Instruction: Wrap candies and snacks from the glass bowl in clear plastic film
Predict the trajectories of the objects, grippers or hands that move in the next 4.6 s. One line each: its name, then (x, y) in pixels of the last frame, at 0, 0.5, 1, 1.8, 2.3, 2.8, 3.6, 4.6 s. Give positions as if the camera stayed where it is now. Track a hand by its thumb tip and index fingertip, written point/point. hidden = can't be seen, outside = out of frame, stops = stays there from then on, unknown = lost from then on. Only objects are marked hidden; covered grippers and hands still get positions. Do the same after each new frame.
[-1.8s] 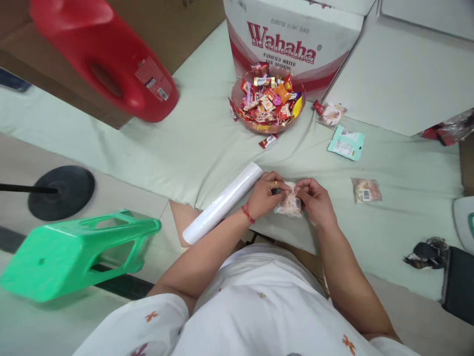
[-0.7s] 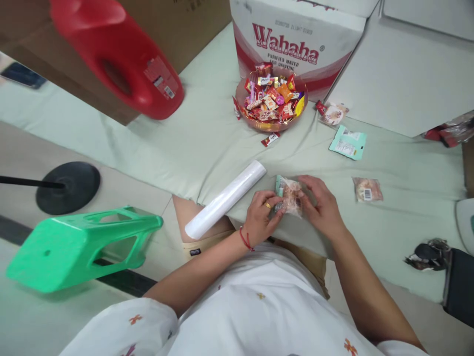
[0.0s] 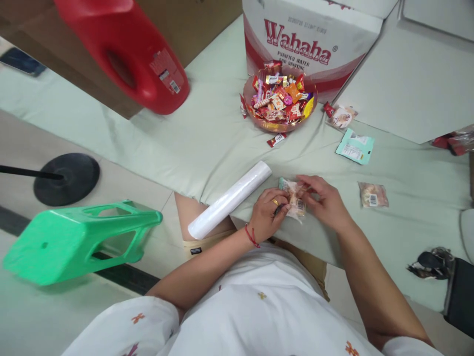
left hand: (291, 205)/(290, 208) (291, 206)/(292, 209) (289, 202)/(286, 204) (291, 220)/(304, 217) (291, 212)/(302, 211) (289, 217)/(300, 218) (297, 211)/(302, 205) (296, 211)/(298, 203)
right hand: (300, 192)/(291, 179) (298, 192)/(291, 192) (294, 206)/(303, 209) (303, 227)/(306, 219) (306, 212)/(306, 216) (318, 195)/(316, 191) (303, 191)/(294, 186) (300, 172)/(298, 175)

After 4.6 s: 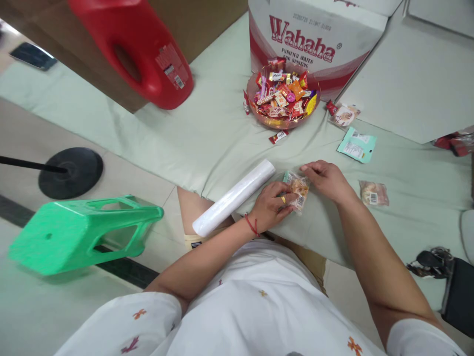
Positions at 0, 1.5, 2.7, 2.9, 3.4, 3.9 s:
snack packets in clear film: (297, 190) (305, 196) stops
left hand: (297, 207)/(299, 199) (295, 209)/(310, 190) stops
right hand: (301, 169)/(300, 172) (343, 189)/(343, 192) (337, 194)/(339, 198) (326, 194)/(330, 199) (339, 192)/(342, 197) (327, 192)/(329, 199)

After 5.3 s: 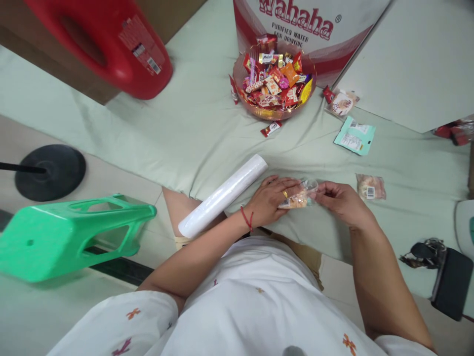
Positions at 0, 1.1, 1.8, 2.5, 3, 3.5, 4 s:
snack packets in clear film: (297, 195) (297, 194) (298, 195) (297, 195) (296, 196) (301, 202) (302, 204)
left hand: (290, 206)/(304, 189) (288, 205)/(304, 189) (287, 206)/(303, 190) (288, 205)/(304, 189) (290, 206)/(305, 189) (291, 210)/(307, 198) (288, 209)/(309, 201)
right hand: (309, 195)/(312, 196) (326, 192)/(325, 197) (323, 198)/(321, 204) (316, 193)/(317, 194) (322, 199)/(320, 194) (331, 217)/(330, 223) (327, 206)/(323, 216)

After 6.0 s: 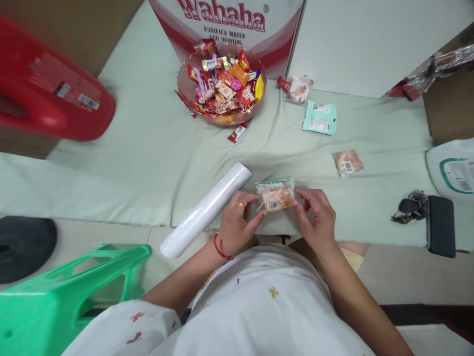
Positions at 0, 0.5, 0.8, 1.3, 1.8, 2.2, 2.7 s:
snack packets in clear film: (276, 195) (274, 194) (275, 199) (272, 194) (272, 195) (277, 207) (287, 221)
left hand: (265, 211)/(260, 201) (277, 219)/(285, 211) (254, 231)/(263, 219) (265, 220)/(271, 199) (264, 213)/(269, 193) (273, 208)/(271, 189) (281, 201)/(277, 207)
right hand: (293, 202)/(293, 193) (281, 213)/(281, 190) (290, 216)/(289, 194) (285, 218)/(282, 194) (291, 205)/(286, 184) (290, 210)/(284, 194) (296, 209)/(292, 198)

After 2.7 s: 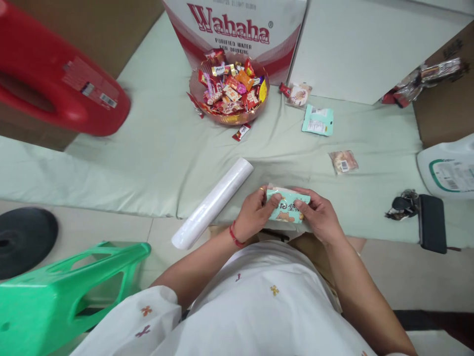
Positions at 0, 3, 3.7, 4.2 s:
snack packets in clear film: (287, 205) outside (467, 47) (467, 47)
roll of plastic film: (212, 204) (222, 199) (274, 216) (282, 211)
left hand: (281, 191)/(278, 200) (223, 210)/(215, 197) (281, 233)/(276, 213) (288, 236)/(277, 230)
right hand: (295, 200)/(292, 192) outside (299, 208)/(283, 194) (288, 188)/(286, 185)

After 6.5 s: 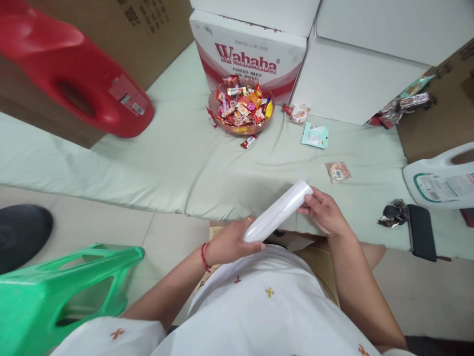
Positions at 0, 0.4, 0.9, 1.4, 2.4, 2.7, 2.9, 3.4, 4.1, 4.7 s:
roll of plastic film: (272, 218) (273, 217) (271, 218) (267, 220) (262, 222) (262, 220) (262, 220) (260, 220) (265, 216) (275, 218)
left hand: (266, 245)/(254, 236) (265, 244)/(255, 234) (261, 243)/(251, 233) (257, 246)/(248, 235) (252, 250)/(244, 238) (252, 250)/(243, 239) (252, 249)/(242, 238) (251, 250)/(241, 240) (257, 247)/(247, 236) (264, 235)/(262, 235)
right hand: (305, 196)/(297, 189) (301, 195)/(296, 191) (296, 195)/(292, 194) (296, 193)/(289, 196) (299, 199)/(285, 195) (291, 199)/(283, 195) (293, 199)/(283, 194) (292, 203)/(284, 194) (295, 195)/(283, 191) (289, 201)/(281, 195)

